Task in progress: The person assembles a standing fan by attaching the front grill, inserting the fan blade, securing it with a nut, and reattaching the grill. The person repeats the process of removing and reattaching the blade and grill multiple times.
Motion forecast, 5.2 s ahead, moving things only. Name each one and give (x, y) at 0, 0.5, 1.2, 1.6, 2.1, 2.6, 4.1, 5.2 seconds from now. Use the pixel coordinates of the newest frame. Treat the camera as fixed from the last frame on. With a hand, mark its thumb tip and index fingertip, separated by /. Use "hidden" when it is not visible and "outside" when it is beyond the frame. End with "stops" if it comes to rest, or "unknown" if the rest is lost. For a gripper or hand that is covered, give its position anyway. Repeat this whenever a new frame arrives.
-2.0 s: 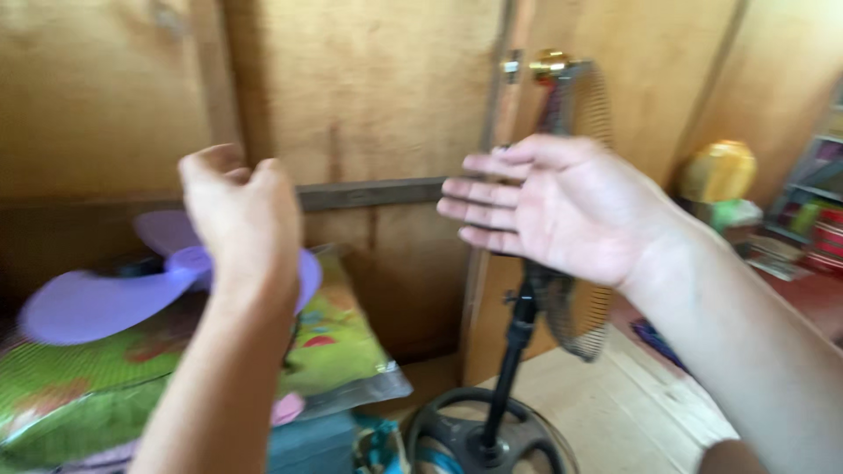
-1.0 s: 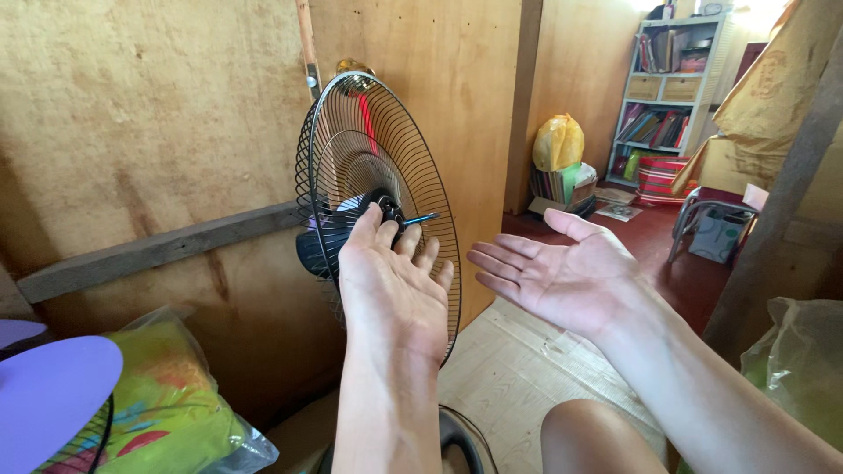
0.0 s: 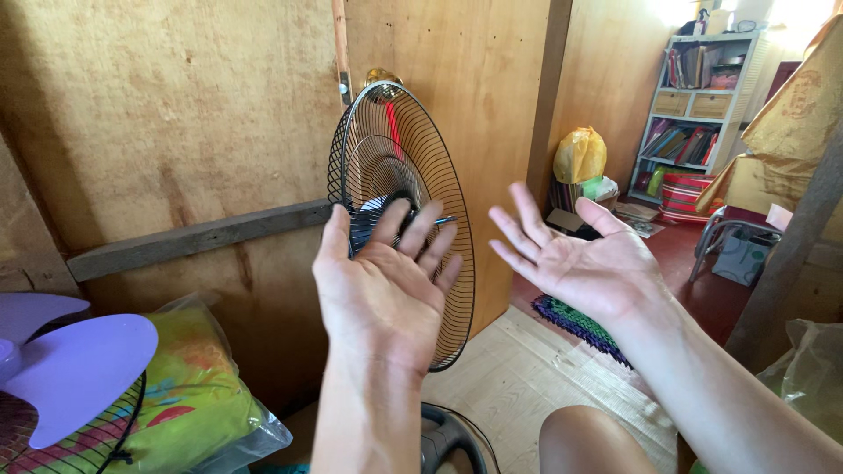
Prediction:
purple three-blade fan propeller: (33, 362) (33, 362) outside outside outside (461, 76) (459, 216) (451, 215)
left hand: (339, 211)/(413, 193) (20, 286)/(75, 267) outside outside unknown
right hand: (582, 204)/(519, 209) (398, 148)/(359, 152) (36, 380)/(47, 338) (57, 351)/(71, 298) outside (466, 97)/outside (467, 223)/(467, 180) (484, 231)/(493, 192)

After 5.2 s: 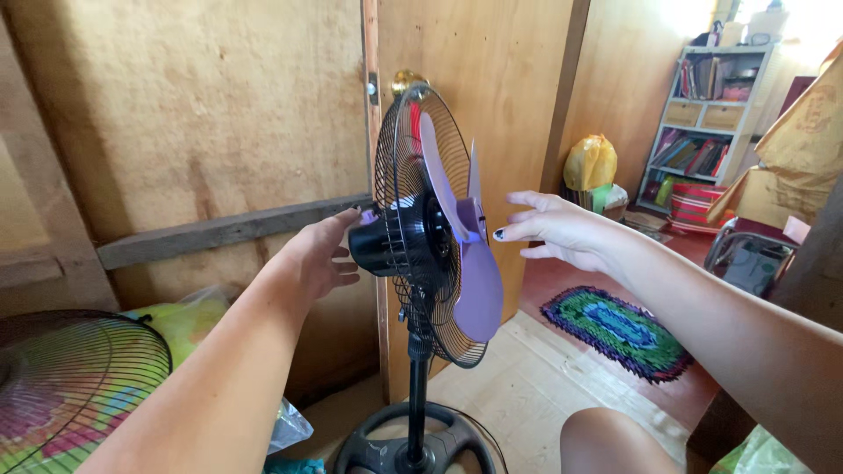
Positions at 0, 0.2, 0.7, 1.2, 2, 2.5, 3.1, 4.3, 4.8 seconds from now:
black blade nut: outside outside outside outside hidden hidden (243, 278) (526, 205) (507, 215)
left hand: (357, 211)/(350, 227) (338, 201)/(325, 217) (304, 181)/(293, 207) (236, 207)/(223, 218) outside outside (257, 253)/(283, 257) (404, 217)/(390, 157) (407, 221)/(391, 162)
right hand: (503, 235)/(511, 197) (518, 223)/(516, 197) (542, 225)/(534, 203) (513, 132)/(497, 108) (107, 341)/(101, 333) (199, 364)/(188, 366) (272, 276)/(260, 249) (532, 209)/(521, 193) (516, 226)/(506, 204)

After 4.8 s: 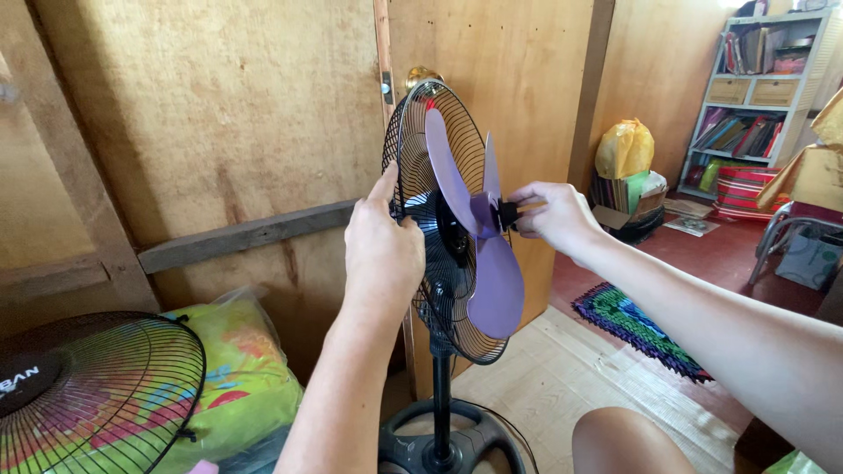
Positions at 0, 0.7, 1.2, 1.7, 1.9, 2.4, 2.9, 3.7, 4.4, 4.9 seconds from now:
black blade nut: (507, 213) (497, 212) (500, 211) (498, 211) (497, 212) (499, 214) (496, 211) stops
left hand: (403, 222)/(387, 166) (394, 228)/(379, 168) (396, 225)/(379, 168) (395, 227)/(379, 166) (395, 227)/(377, 166) (397, 227)/(382, 166) (467, 211)/(427, 193) (437, 204)/(413, 159) (433, 216)/(407, 177) (433, 218)/(409, 179)
right hand: (520, 223)/(510, 201) (510, 219)/(501, 199) (510, 215)/(504, 199) (511, 210)/(509, 211) (511, 206)/(512, 227) (502, 209)/(508, 232) (505, 215)/(503, 208) (508, 211)/(501, 207) (499, 207)/(493, 197) (510, 192)/(508, 203)

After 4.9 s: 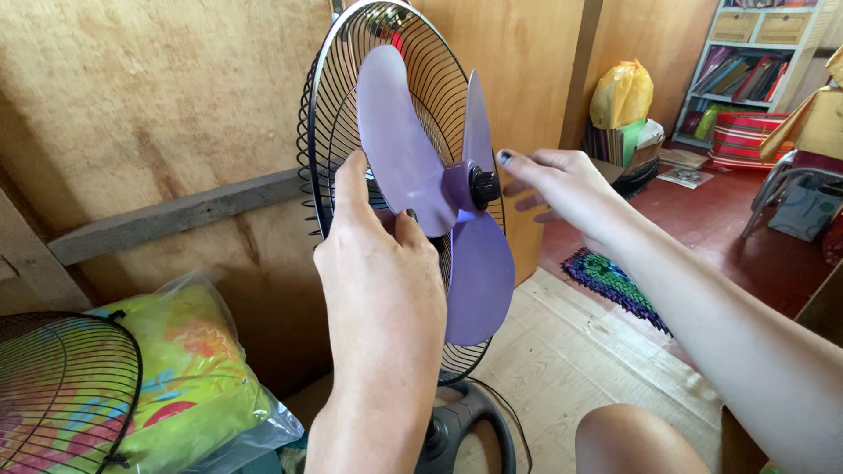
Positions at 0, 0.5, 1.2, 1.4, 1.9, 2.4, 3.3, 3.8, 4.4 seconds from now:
purple three-blade fan propeller: (457, 192) (458, 189) (459, 191) (476, 198) stops
black wire front grill with URBAN logo: (33, 395) (33, 395) (33, 395) (33, 395) (33, 395) (33, 395) outside hidden (679, 59)
black blade nut: (483, 186) (483, 187) (483, 187) (501, 192) stops
left hand: (401, 215)/(365, 159) (404, 220)/(370, 165) (404, 222)/(361, 160) (387, 212)/(319, 154) outside outside outside unknown
right hand: (507, 165)/(504, 178) (485, 177)/(489, 204) (489, 195)/(499, 177) (502, 131)/(524, 106) (107, 233)/(92, 218) (145, 342)/(159, 345) (190, 303)/(173, 295) outside outside/(761, 40)

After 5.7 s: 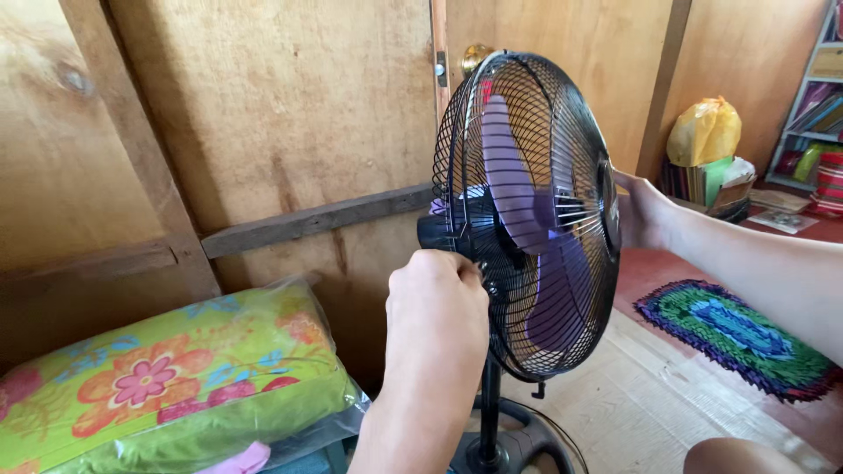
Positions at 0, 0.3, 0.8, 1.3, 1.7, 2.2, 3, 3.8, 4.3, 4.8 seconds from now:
black wire front grill with URBAN logo: (547, 217) (547, 223) (559, 241) (557, 236) (557, 236) (557, 236) (557, 236) (563, 208) (576, 216) (615, 164)
left hand: (467, 268)/(472, 272) (478, 278)/(453, 299) (472, 248)/(477, 258) (484, 237)/(503, 241) (432, 243)/(468, 249) (427, 273)/(441, 273) (472, 301)/(462, 296) (494, 283)/(487, 280) (501, 270)/(503, 263) (545, 255)/(551, 225)
right hand: (605, 169)/(581, 201) (613, 177)/(590, 207) (674, 162)/(647, 208) (750, 160)/(674, 216) (798, 152)/(688, 215) (747, 156)/(653, 209) (636, 188)/(620, 206) (617, 149)/(591, 171) (626, 155)/(599, 179) (633, 129)/(604, 151)

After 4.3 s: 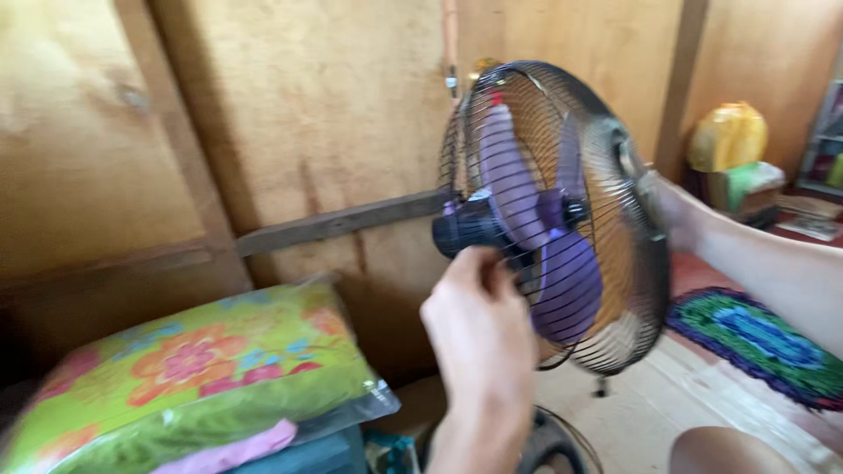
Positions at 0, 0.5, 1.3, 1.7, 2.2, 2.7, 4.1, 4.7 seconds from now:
black wire front grill with URBAN logo: (580, 217) (614, 168) (72, 283) (173, 347) (169, 367) stops
left hand: (495, 261)/(498, 255) (529, 246)/(536, 219) outside outside (17, 329)/(37, 358) (91, 265)/(114, 298) (514, 200)/(506, 194) (511, 202)/(507, 197)
right hand: (637, 160)/(610, 183) (644, 134)/(615, 156) (294, 191)/(282, 201) (291, 287)/(283, 291) (286, 264)/(299, 286) (310, 227)/(300, 263) (582, 200)/(579, 216) (567, 211)/(571, 217)

